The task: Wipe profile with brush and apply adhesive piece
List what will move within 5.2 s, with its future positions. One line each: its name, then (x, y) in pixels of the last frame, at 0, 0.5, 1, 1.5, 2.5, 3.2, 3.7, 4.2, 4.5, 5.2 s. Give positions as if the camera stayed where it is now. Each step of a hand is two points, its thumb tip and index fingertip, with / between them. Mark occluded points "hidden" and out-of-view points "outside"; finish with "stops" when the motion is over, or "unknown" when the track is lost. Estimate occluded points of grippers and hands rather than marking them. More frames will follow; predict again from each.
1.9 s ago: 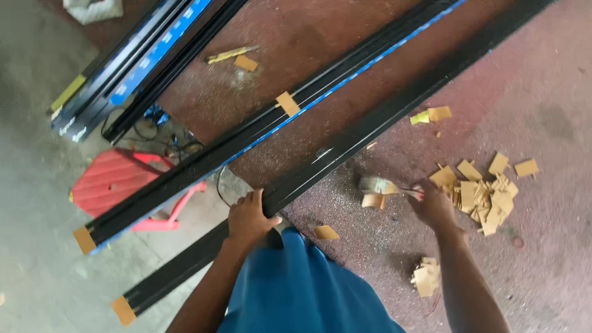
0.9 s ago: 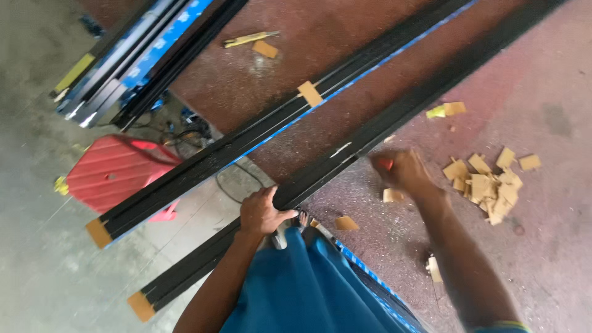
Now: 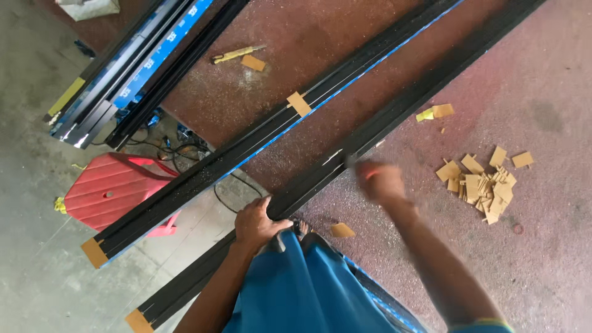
paintbrush with red-tipped handle: (361, 167) (363, 151) (379, 112) (328, 157) (327, 211) (360, 136) (400, 163) (418, 213) stops
long black aluminium profile: (354, 147) (353, 146) (355, 142) (355, 146) (350, 147) (345, 148) (336, 153) (346, 154) stops
tan adhesive piece: hidden hidden hidden hidden hidden hidden hidden hidden (469, 191) (360, 189)
left hand: (289, 223)/(271, 197) (288, 224)/(271, 198) (290, 218)/(269, 197) (292, 220)/(269, 197) (286, 224)/(270, 199) (287, 228)/(269, 199) (281, 236)/(268, 205) (331, 210)/(325, 199) (335, 230)/(327, 219) (367, 186)/(363, 190)
right hand: (353, 174)/(359, 177) (361, 155)/(359, 148) (381, 117)/(394, 114) (327, 162)/(332, 162) (324, 212)/(317, 207) (356, 140)/(353, 134) (405, 160)/(400, 153) (467, 189)/(485, 186) (471, 193)/(475, 191) (360, 193)/(366, 193)

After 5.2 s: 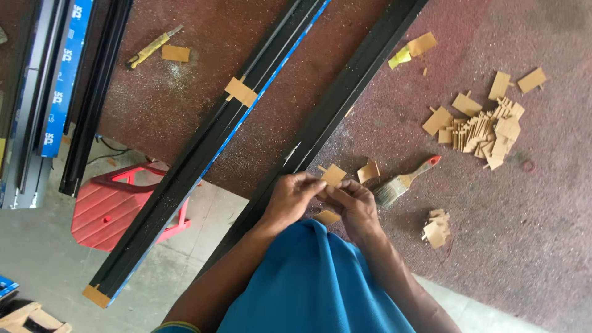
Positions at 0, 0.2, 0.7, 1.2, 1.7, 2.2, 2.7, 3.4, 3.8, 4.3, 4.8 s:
tan adhesive piece: (333, 175) (322, 182) (438, 175) (457, 165) stops
tan adhesive piece: hidden hidden hidden (440, 233) (437, 239) (393, 222) (329, 205) (325, 208) (308, 168) (300, 161) (299, 160)
left hand: (331, 185)/(329, 187) (319, 182)/(317, 189) (336, 193)/(330, 182) (336, 204)/(326, 193) (359, 216)/(351, 204) (372, 230)/(365, 217) (326, 195)/(324, 199) (330, 192)/(325, 199) (300, 176)/(277, 153) (310, 183)/(284, 147) (303, 176)/(285, 145)
right hand: (327, 188)/(335, 186) (341, 190)/(343, 181) (457, 180)/(452, 168) (432, 241)/(449, 230) (425, 244)/(448, 239) (385, 230)/(390, 222) (335, 204)/(334, 215) (338, 200)/(335, 185) (321, 174)/(323, 170) (310, 166)/(315, 165) (309, 164)/(315, 165)

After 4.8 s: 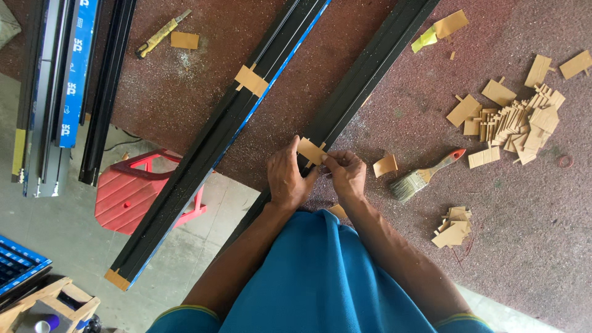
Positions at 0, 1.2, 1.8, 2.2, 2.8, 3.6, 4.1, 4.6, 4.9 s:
left hand: (316, 169)/(296, 137) (318, 166)/(296, 137) (319, 165)/(308, 148) (316, 166)/(308, 150) (296, 145)/(287, 123) (291, 148)/(273, 130) (295, 147)/(264, 129) (292, 150)/(286, 139) (298, 149)/(295, 142)
right hand: (322, 156)/(328, 156) (366, 181)/(369, 181) (374, 193)/(375, 189) (318, 157)/(329, 156) (319, 154)/(331, 154) (329, 160)/(337, 161) (328, 160)/(336, 163) (323, 158)/(335, 160) (318, 153)/(331, 153)

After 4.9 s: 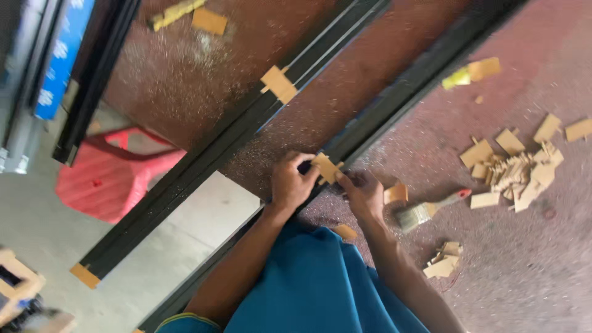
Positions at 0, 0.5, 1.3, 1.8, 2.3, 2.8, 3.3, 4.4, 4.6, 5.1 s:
tan adhesive piece: (327, 168) (341, 190) (351, 241) (351, 249) (352, 248) (351, 244) (354, 243) (350, 243) (347, 241) (351, 228)
tan backing paper: hidden hidden hidden hidden hidden hidden hidden (363, 235) (367, 232) (396, 222)
left hand: (316, 167)/(314, 159) (327, 181)/(322, 176) (361, 266)/(347, 232) (362, 270)/(345, 234) (368, 273)/(345, 232) (366, 265)/(344, 232) (368, 266)/(346, 231) (340, 243)/(342, 244) (339, 240)/(337, 241) (359, 242)/(360, 240)
right hand: (336, 174)/(347, 175) (352, 206)/(356, 194) (372, 252)/(376, 236) (366, 261)/(375, 241) (367, 259)/(375, 241) (367, 251)/(380, 249) (366, 247)/(381, 238) (381, 241)/(393, 231) (388, 237)/(399, 228) (373, 245)/(382, 237)

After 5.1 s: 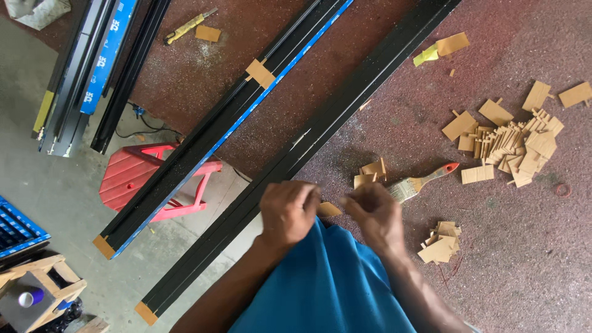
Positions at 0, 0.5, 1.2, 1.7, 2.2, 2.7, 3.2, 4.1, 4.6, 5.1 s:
tan adhesive piece: (316, 184) (320, 173) (309, 151) (307, 146) stops
left hand: (318, 189)/(318, 187) (333, 194)/(327, 183) (318, 167)/(295, 136) (312, 162)/(293, 128) stops
right hand: (340, 201)/(351, 195) (338, 184)/(349, 182) (326, 159)/(336, 155) (322, 154)/(333, 151) stops

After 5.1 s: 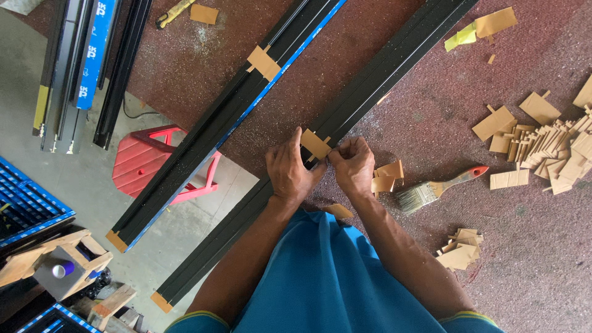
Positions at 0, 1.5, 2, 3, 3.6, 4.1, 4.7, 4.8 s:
left hand: (322, 161)/(300, 129) (322, 161)/(299, 130) (312, 152)/(293, 124) (309, 130)/(305, 133) (311, 136)/(306, 132) (304, 132)/(303, 133) (298, 122)/(301, 131) (288, 119)/(288, 124)
right hand: (333, 153)/(342, 150) (331, 154)/(342, 147) (322, 154)/(340, 145) (325, 139)/(341, 142) (305, 153)/(346, 141) (306, 153)/(344, 141) (322, 150)/(338, 137) (330, 149)/(350, 137)

